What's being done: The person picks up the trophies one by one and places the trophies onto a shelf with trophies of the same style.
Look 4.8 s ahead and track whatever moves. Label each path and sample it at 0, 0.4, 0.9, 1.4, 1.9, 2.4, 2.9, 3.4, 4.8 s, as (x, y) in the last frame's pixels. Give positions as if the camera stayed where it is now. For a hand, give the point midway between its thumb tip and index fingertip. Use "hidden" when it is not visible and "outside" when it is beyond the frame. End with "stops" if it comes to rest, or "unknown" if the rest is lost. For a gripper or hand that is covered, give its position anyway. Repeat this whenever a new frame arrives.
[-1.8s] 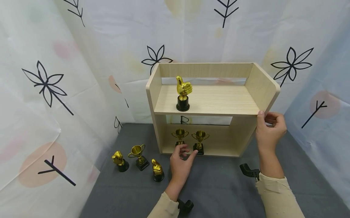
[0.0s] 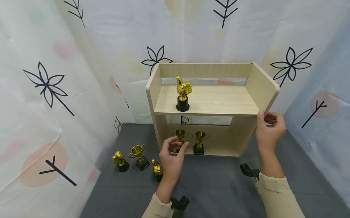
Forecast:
left hand: (182, 141) (178, 140) (175, 138) (171, 138) (164, 139) (160, 139) (157, 139) (151, 139) (143, 140)

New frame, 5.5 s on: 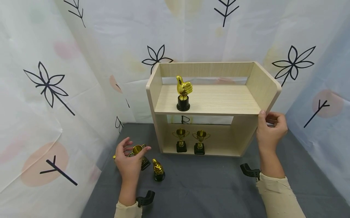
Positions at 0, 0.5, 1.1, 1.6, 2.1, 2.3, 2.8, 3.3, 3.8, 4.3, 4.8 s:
left hand: (138, 143) (138, 147) (140, 149) stops

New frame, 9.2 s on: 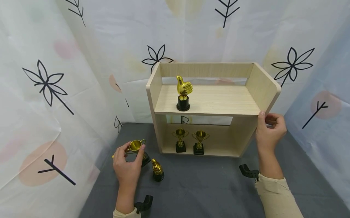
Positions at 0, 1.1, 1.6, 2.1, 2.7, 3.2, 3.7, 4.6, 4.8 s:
gold cup trophy with black base: (139, 152) (142, 150) (142, 150) (143, 151) (142, 150) (145, 151) (151, 152) (159, 153) (160, 153)
left hand: (136, 146) (140, 144) (139, 144) (140, 144) (140, 143) (143, 144) (150, 145) (158, 146) (160, 146)

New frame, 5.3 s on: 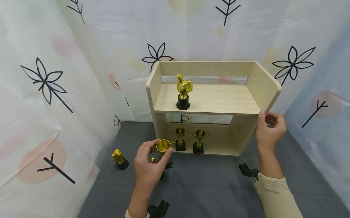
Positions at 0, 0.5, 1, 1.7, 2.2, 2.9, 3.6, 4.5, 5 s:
gold cup trophy with black base: (165, 154) (169, 155) (173, 156) (178, 158) (181, 159) (185, 160) (189, 161) (192, 163) (195, 163)
left hand: (165, 147) (169, 148) (174, 148) (180, 150) (183, 151) (188, 153) (192, 153) (196, 155) (199, 156)

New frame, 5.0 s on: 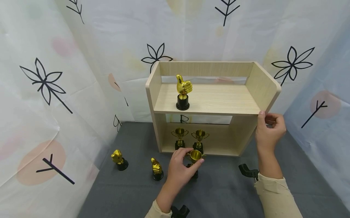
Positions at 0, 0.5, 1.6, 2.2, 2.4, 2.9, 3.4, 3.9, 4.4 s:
gold cup trophy with black base: (195, 163) (198, 164) (204, 163) (206, 162) (208, 162) (211, 160) (213, 159) (214, 157) (216, 155)
left hand: (199, 156) (202, 157) (209, 155) (211, 155) (212, 155) (216, 153) (219, 153) (220, 150) (221, 148)

